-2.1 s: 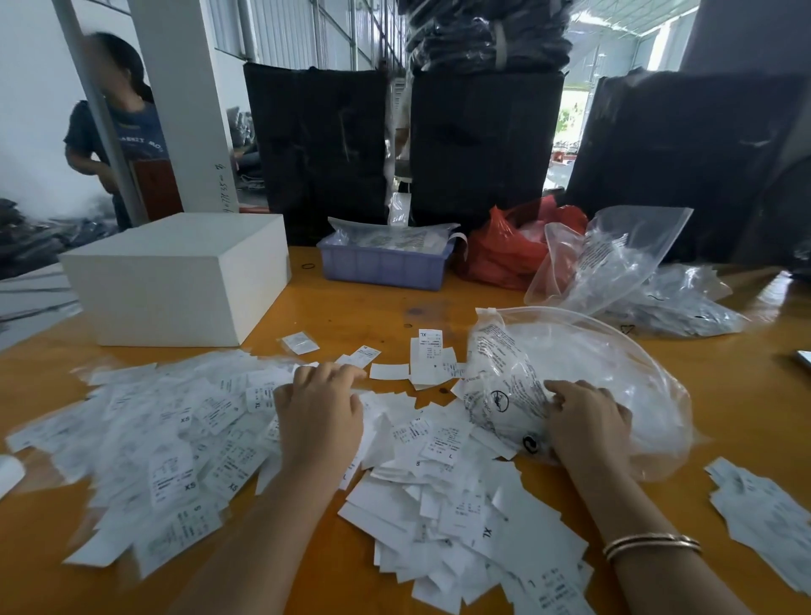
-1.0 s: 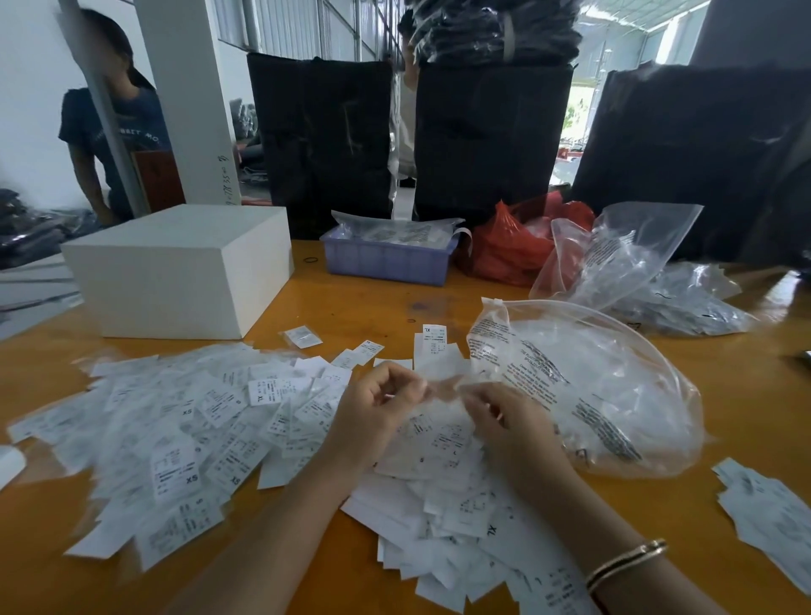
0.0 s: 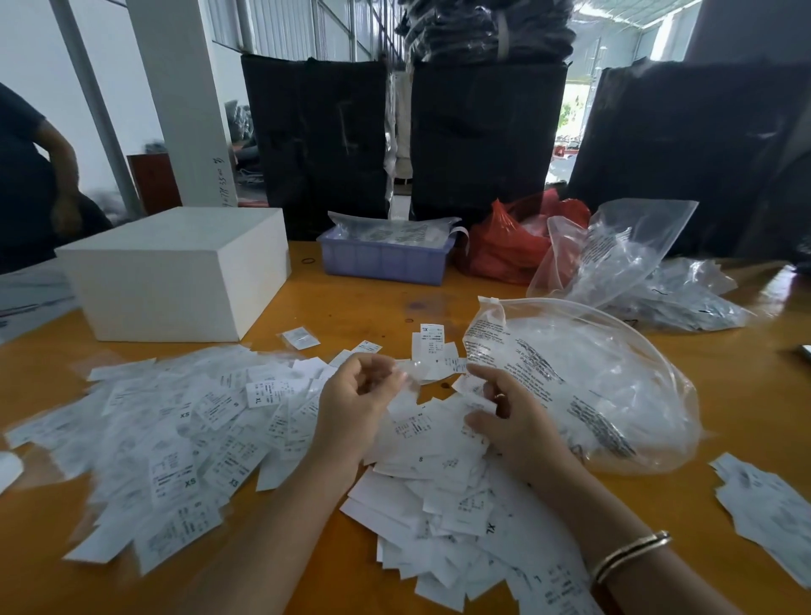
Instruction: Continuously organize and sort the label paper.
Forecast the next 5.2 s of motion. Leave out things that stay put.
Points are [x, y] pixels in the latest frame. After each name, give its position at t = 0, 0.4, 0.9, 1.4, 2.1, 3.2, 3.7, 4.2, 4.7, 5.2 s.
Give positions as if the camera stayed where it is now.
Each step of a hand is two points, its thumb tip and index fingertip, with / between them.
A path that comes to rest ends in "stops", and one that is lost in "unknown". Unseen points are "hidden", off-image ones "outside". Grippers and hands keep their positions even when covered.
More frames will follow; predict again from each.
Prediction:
small clear plastic sleeve: [408, 375] [410, 384] [418, 384] [434, 400] [440, 398] hidden hidden hidden hidden hidden
white printed label: [475, 391] [477, 376] [466, 379] [464, 390] [446, 400] hidden hidden hidden hidden hidden
small clear plastic sleeve: hidden hidden hidden hidden hidden hidden hidden [464, 386] [392, 356] [380, 356]
left hand: [400, 365]/[394, 359] [416, 376]/[402, 347] [449, 408]/[436, 367] [438, 405]/[439, 393] [437, 399]/[440, 379] [357, 380]/[366, 359] [409, 392]/[422, 384] [426, 378]/[437, 365] [392, 358]/[396, 363] [377, 353]/[379, 343]
right hand: [465, 416]/[462, 363] [470, 390]/[467, 379] [463, 380]/[468, 384] [464, 391]/[459, 389] [436, 412]/[419, 382] [562, 386]/[547, 389] [572, 374]/[558, 382] [474, 381]/[470, 384] [433, 408]/[421, 372] [417, 423]/[404, 412]

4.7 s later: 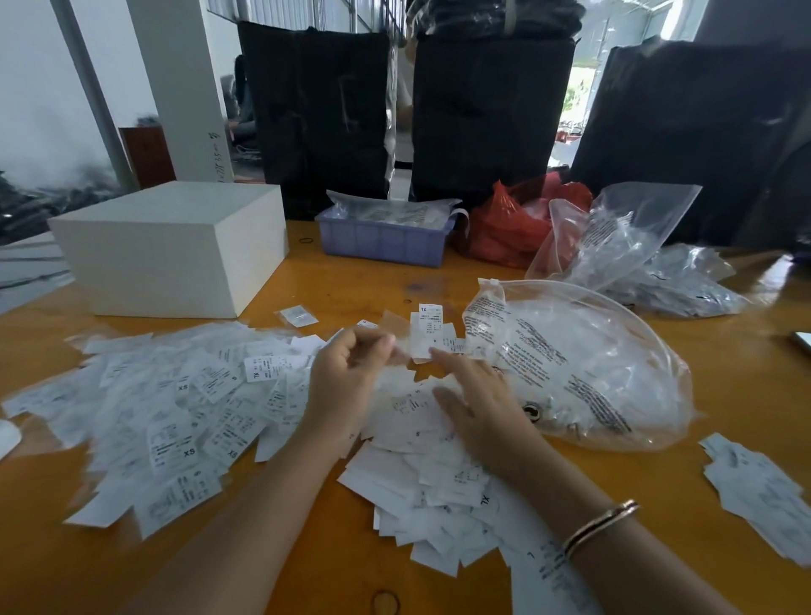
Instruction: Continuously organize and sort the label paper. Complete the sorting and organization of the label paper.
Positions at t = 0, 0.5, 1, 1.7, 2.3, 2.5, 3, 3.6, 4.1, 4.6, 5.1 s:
small clear plastic sleeve: [392, 332] [379, 332] [415, 358] [440, 364] [406, 370] [413, 364] [418, 367] [428, 381] [413, 398] hidden hidden
white printed label: hidden hidden [465, 352] [458, 359] [473, 359] [468, 358] [460, 362] [450, 381] [414, 399] hidden hidden
left hand: [391, 334]/[395, 340] [376, 329]/[378, 319] [414, 351]/[406, 349] [434, 371]/[430, 371] [416, 361]/[417, 329] [429, 374]/[427, 333] [433, 373]/[432, 333] [435, 374]/[428, 335] [431, 367]/[425, 338] [337, 354]/[335, 331] [387, 365]/[394, 353]
right hand: [431, 385]/[420, 350] [415, 399]/[402, 389] [475, 351]/[482, 335] [460, 363]/[454, 352] [480, 351]/[485, 330] [477, 354]/[481, 335] [468, 358]/[471, 341] [453, 375]/[450, 351] [416, 415]/[434, 338] [568, 369]/[563, 364] [570, 354]/[570, 358]

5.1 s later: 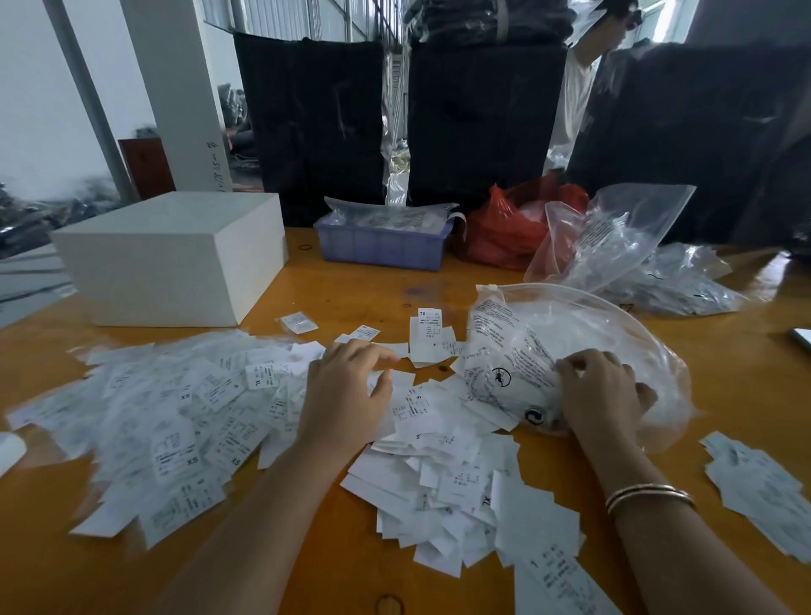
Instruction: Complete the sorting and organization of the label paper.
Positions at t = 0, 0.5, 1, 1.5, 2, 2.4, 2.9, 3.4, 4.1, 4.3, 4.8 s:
small clear plastic sleeve: hidden [583, 350] [436, 377] [413, 352] [417, 353] [430, 371] [435, 385] [434, 374] [420, 382] [403, 379] [354, 370]
white printed label: hidden hidden hidden hidden [477, 377] [476, 367] [448, 391] [441, 374] [423, 382] [403, 379] [354, 370]
left hand: [386, 370]/[393, 358] [396, 370]/[405, 359] [432, 379]/[437, 375] [405, 360]/[409, 341] [418, 358]/[414, 358] [430, 374]/[425, 367] [436, 386]/[440, 377] [414, 361]/[417, 364] [432, 369]/[431, 380] [429, 371]/[430, 376] [370, 357]/[365, 346]
right hand: [568, 355]/[568, 359] [582, 348]/[581, 328] [448, 372]/[450, 347] [416, 404]/[403, 396] [492, 366]/[473, 365] [462, 363]/[473, 335] [454, 376]/[435, 343] [458, 374]/[456, 354] [437, 386]/[433, 382] [430, 392]/[415, 385] [570, 346]/[568, 326]

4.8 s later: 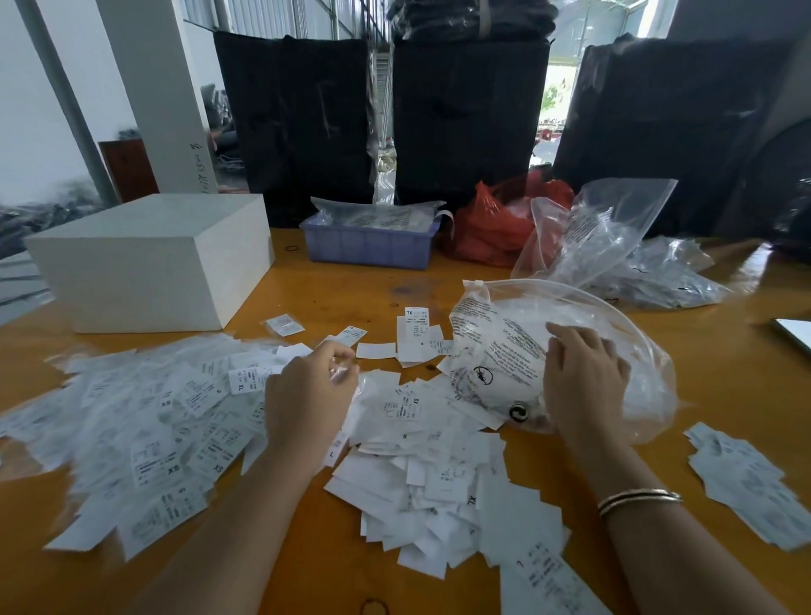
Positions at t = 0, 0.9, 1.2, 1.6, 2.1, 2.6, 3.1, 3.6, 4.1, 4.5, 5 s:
small clear plastic sleeve: hidden hidden [466, 353] [428, 367] [390, 352] [391, 361] [392, 360] [398, 361] [396, 360] [401, 359] [405, 374]
white printed label: hidden hidden hidden hidden hidden [444, 362] [447, 354] [467, 345] [453, 363] [450, 354] [425, 378]
left hand: [355, 358]/[350, 347] [373, 367]/[376, 356] [399, 361]/[401, 352] [415, 374]/[416, 371] [387, 352]/[402, 344] [380, 355]/[387, 331] [401, 364]/[392, 339] [391, 362]/[401, 334] [397, 358]/[400, 337] [395, 363]/[402, 338] [399, 354]/[405, 352]
right hand: [555, 342]/[553, 321] [555, 342]/[549, 344] [468, 355]/[467, 349] [440, 361]/[434, 349] [409, 401]/[418, 392] [448, 367]/[442, 386] [452, 360]/[453, 346] [456, 355]/[454, 361] [458, 354]/[452, 363] [445, 364]/[447, 359] [427, 377]/[423, 380]

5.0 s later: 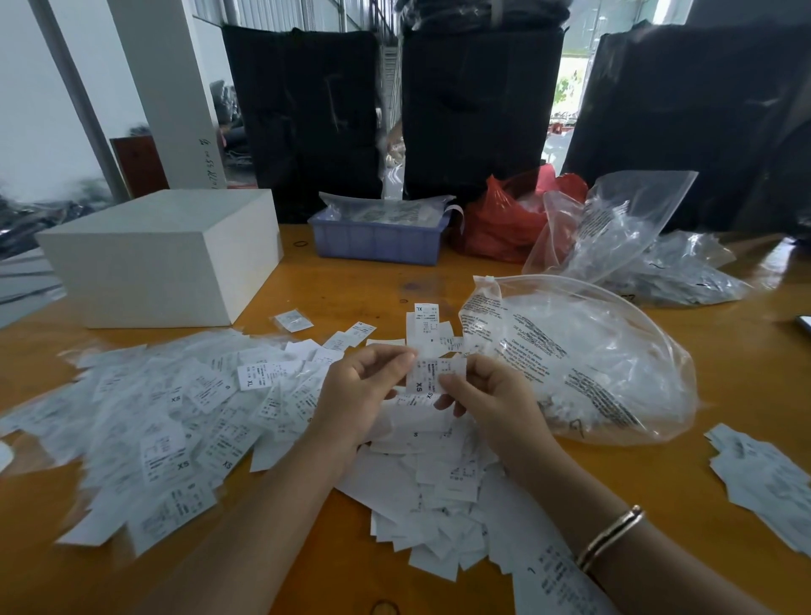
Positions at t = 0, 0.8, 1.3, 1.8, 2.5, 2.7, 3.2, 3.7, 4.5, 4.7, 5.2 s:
small clear plastic sleeve: [416, 372] [419, 372] [369, 358] hidden hidden hidden hidden hidden hidden hidden hidden
white printed label: [436, 375] [420, 372] [369, 358] hidden hidden hidden hidden hidden hidden hidden hidden
small clear plastic sleeve: hidden hidden hidden hidden [440, 373] [431, 367] [400, 360] [425, 366] stops
white printed label: hidden hidden hidden hidden hidden hidden hidden [470, 340] [454, 352] [466, 344] [472, 343]
left hand: [410, 351]/[416, 349] [426, 378]/[421, 351] [381, 352]/[380, 333] [348, 363]/[351, 328] [444, 378]/[441, 362] [414, 359]/[414, 360] [389, 347]/[404, 344] [428, 369]/[418, 358] [432, 377]/[428, 361] [432, 370]/[423, 354] [423, 369]/[421, 352]
right hand: [438, 374]/[434, 377] [443, 369]/[428, 338] [543, 323]/[536, 293] [562, 360]/[557, 360] [436, 375]/[446, 373] [443, 363]/[438, 361] [426, 388]/[433, 395] [470, 348]/[466, 341] [450, 357]/[450, 366] [462, 349]/[456, 353] [465, 347]/[460, 349]

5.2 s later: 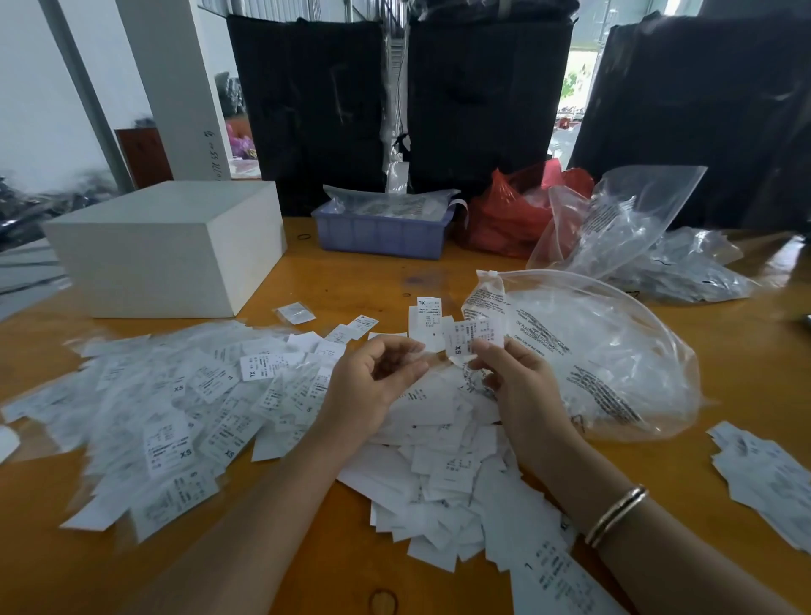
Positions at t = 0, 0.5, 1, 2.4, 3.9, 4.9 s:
white printed label: [474, 337] [458, 348] [453, 353] [445, 360] hidden hidden
left hand: [425, 363]/[422, 345] [426, 362]/[424, 346] [418, 352]/[420, 345] [411, 347]/[418, 344] [339, 347]/[346, 340] [413, 352]/[416, 353]
right hand: [466, 341]/[462, 343] [452, 354]/[458, 368] [447, 360]/[446, 368] [452, 359]/[448, 379] [560, 356]/[552, 361] [438, 376]/[446, 325]

